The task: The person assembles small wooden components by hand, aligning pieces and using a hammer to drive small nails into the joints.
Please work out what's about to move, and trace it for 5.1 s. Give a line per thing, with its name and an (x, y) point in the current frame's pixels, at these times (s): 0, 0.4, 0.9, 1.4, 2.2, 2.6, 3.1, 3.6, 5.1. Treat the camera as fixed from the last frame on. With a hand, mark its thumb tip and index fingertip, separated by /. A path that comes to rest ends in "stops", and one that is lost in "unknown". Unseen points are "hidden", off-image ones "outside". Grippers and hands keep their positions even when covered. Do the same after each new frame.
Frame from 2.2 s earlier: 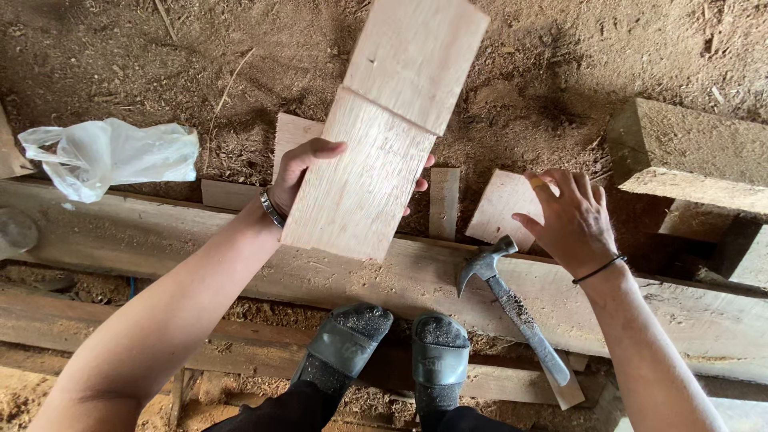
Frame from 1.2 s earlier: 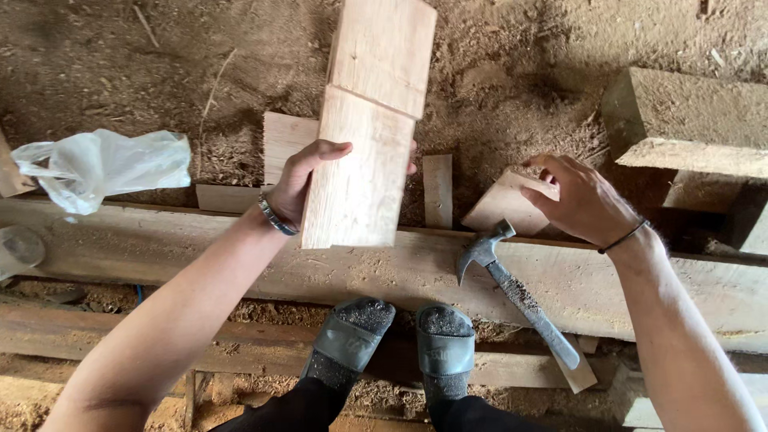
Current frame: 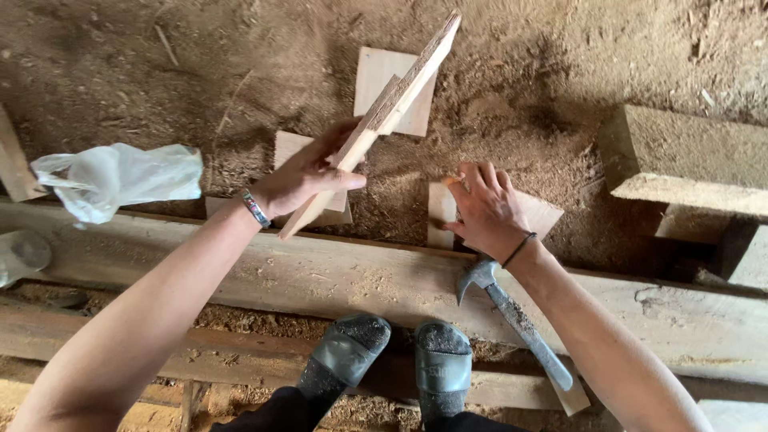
joined overlapping wooden boards: (374, 124) (359, 147) (424, 100) (442, 93) stops
narrow wooden strip: (442, 215) (465, 194) (494, 122) (492, 102) (474, 91) (480, 90) (478, 96) stops
claw hammer: (512, 314) (512, 314) (512, 314) (512, 314) (512, 314) (512, 314) (517, 310) (538, 175) (524, 142)
left hand: (360, 185)/(365, 123) (338, 177)/(340, 144) (407, 80)/(434, 65) (428, 155)/(472, 52) (460, 156)/(481, 50) (463, 157)/(489, 41) (422, 153)/(439, 87) (422, 153)/(433, 104) (467, 133)/(449, 98)
right hand: (449, 230)/(453, 184) (468, 173)/(463, 168) (503, 76)/(504, 71) (508, 60)/(505, 56) (498, 54)/(499, 38) (514, 311)/(527, 278) (536, 360)/(554, 320) (542, 236)/(561, 191) (522, 190)/(538, 147)

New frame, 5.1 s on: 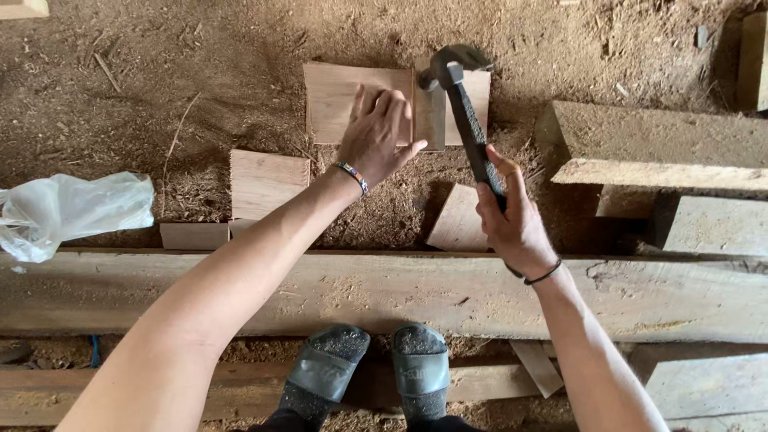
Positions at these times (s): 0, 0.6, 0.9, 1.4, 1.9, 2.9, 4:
narrow wooden strip: (430, 106) (431, 103) (432, 102) (427, 106) (432, 100) (420, 78) (357, 63)
claw hammer: (475, 144) (475, 141) (492, 133) (484, 147) (494, 159) (486, 160) (483, 153)
left hand: (424, 141)/(404, 109) (424, 142)/(422, 99) (425, 141)/(424, 98) (432, 158)/(422, 98) (410, 127)/(404, 98) (396, 106)/(383, 80) (342, 97)/(346, 63)
right hand: (478, 189)/(488, 149) (486, 192)/(496, 156) (497, 195)/(511, 156) (485, 190)/(500, 151) (488, 201)/(503, 165) (484, 204)/(501, 169) (482, 193)/(493, 158)

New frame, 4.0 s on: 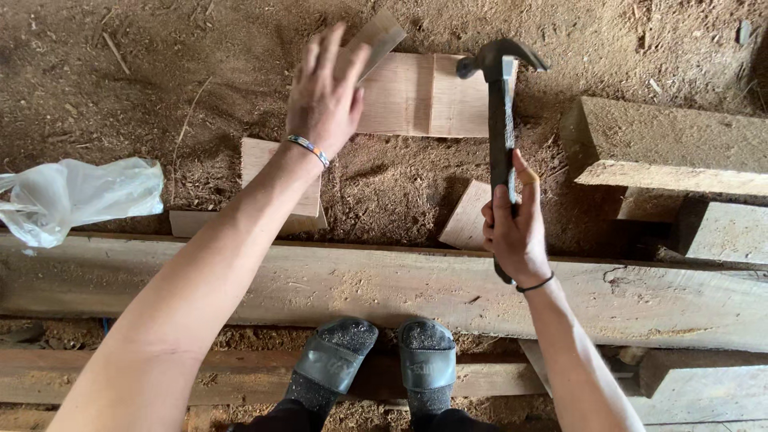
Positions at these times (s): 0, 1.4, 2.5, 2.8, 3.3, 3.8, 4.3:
joined overlapping wooden boards: (414, 95) (414, 95) (414, 95) (409, 85) stops
narrow wooden strip: (372, 46) (442, 87) (442, 83) (439, 85) (441, 91) (443, 83) (445, 85)
claw hammer: (502, 146) (511, 154) (517, 138) (494, 127) (472, 117) (487, 116) (491, 123)
left hand: (354, 82)/(360, 45) (426, 96)/(425, 78) (436, 99)/(429, 55) (435, 101)/(416, 63) (435, 95)/(420, 98) (438, 101)/(422, 103) (436, 99)/(421, 104)
right hand: (498, 189)/(512, 152) (506, 195)/(519, 158) (510, 189)/(531, 149) (506, 179)/(516, 137) (486, 171)/(496, 136) (495, 171)/(507, 142) (498, 170)/(513, 145)

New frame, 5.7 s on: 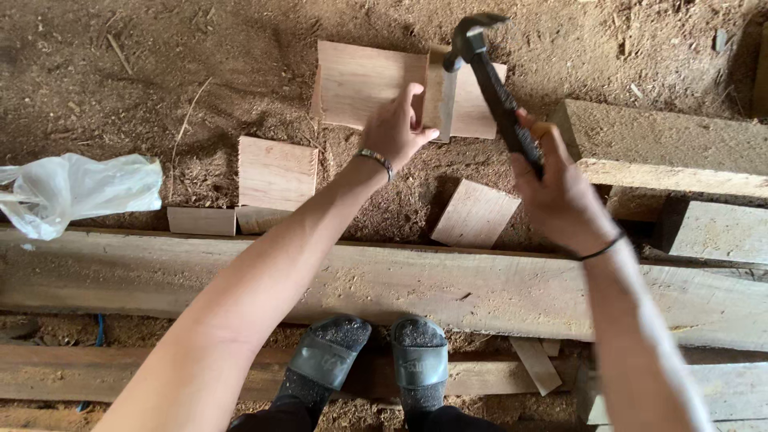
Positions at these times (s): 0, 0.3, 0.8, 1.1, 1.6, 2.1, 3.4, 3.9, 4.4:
joined overlapping wooden boards: (409, 91) (415, 91) (407, 84) (411, 89) (416, 86) (417, 85) (414, 81) (410, 80) (405, 71)
narrow wooden strip: (439, 95) (445, 94) (438, 84) (440, 91) (445, 88) (447, 88) (445, 82) (443, 80) (437, 63)
claw hammer: (504, 108) (633, 102) (476, 126) (525, 109) (494, 120) (505, 130) (567, 112) (514, 144) (485, 160)
left hand: (437, 133)/(417, 95) (427, 117)/(416, 105) (431, 112)/(415, 119) (434, 120)/(417, 114) (436, 118)/(417, 114) (435, 113)/(419, 108) (429, 109)/(417, 109) (415, 129)/(410, 74) (387, 126)/(383, 41)
right hand: (516, 157)/(521, 117) (592, 173)/(644, 127) (483, 170)/(498, 143) (520, 164)/(537, 128) (503, 168)/(516, 144) (506, 184)/(508, 171) (530, 170)/(550, 148) (517, 186)/(521, 150) (490, 213)/(502, 177)

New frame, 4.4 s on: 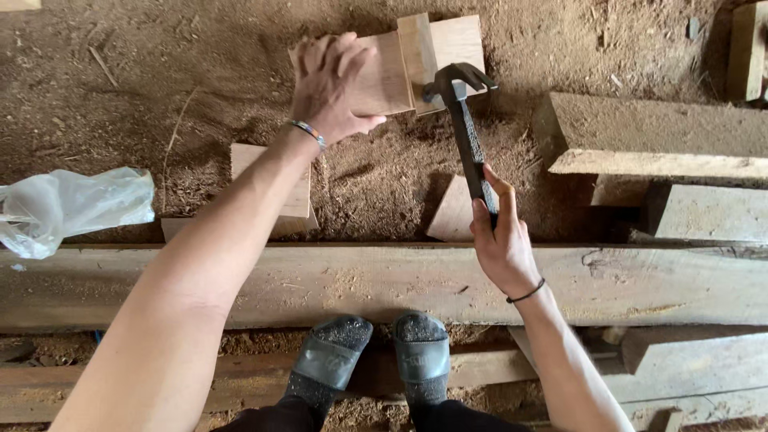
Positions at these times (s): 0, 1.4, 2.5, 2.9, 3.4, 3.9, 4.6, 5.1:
joined overlapping wooden boards: (390, 72) (400, 70) (395, 69) (392, 64) (391, 68) (349, 86) (354, 130) (405, 186)
narrow wooden strip: (420, 62) (427, 59) (423, 58) (420, 55) (423, 59) (357, 62) (373, 112) (398, 175)
claw hammer: (472, 154) (468, 160) (499, 67) (454, 87) (522, 127) (473, 262) (459, 277) (456, 283)
left hand: (376, 127)/(366, 43) (394, 124)/(375, 34) (385, 126)/(387, 58) (386, 123)/(384, 60) (374, 126)/(376, 47) (309, 145)/(319, 87) (311, 179)/(333, 127) (371, 267)/(364, 157)
right hand: (480, 204)/(490, 169) (479, 206)/(496, 189) (515, 119)/(518, 75) (470, 130)/(478, 111) (520, 193)/(527, 154) (495, 301)/(506, 283) (474, 302)/(487, 282) (485, 324)/(498, 301)

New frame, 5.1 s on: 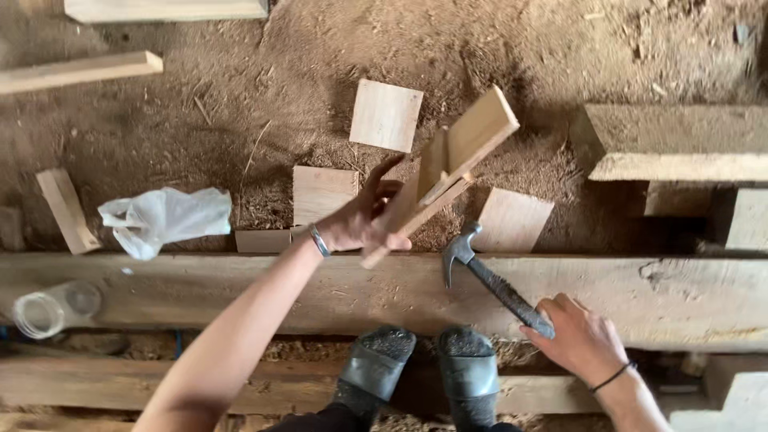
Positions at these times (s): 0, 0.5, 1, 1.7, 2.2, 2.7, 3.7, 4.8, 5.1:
joined overlapping wooden boards: (438, 178) (433, 190) (396, 186) (401, 211) (424, 109) (455, 66) (374, 95) (380, 89) (381, 88)
narrow wooden strip: (432, 168) (417, 193) (350, 172) (369, 182) hidden hidden hidden hidden hidden
claw hammer: (494, 284) (500, 286) (512, 290) (512, 290) (512, 290) (502, 289) (441, 140) (446, 140) (477, 162)
left hand: (405, 249)/(402, 156) (431, 268)/(414, 167) (374, 239)/(385, 196) (387, 195)/(376, 176) (421, 84)/(400, 72) (456, 30)/(443, 38) (359, 168)/(345, 96) (352, 163)/(346, 86) (361, 163)/(344, 88)
right hand: (527, 329)/(541, 306) (519, 322)/(529, 294) (401, 345)/(387, 330) (408, 343)/(406, 331) (423, 319)/(427, 319) (513, 315)/(522, 282) (460, 171)/(456, 138) (468, 164)/(471, 138) (488, 189)/(489, 160)

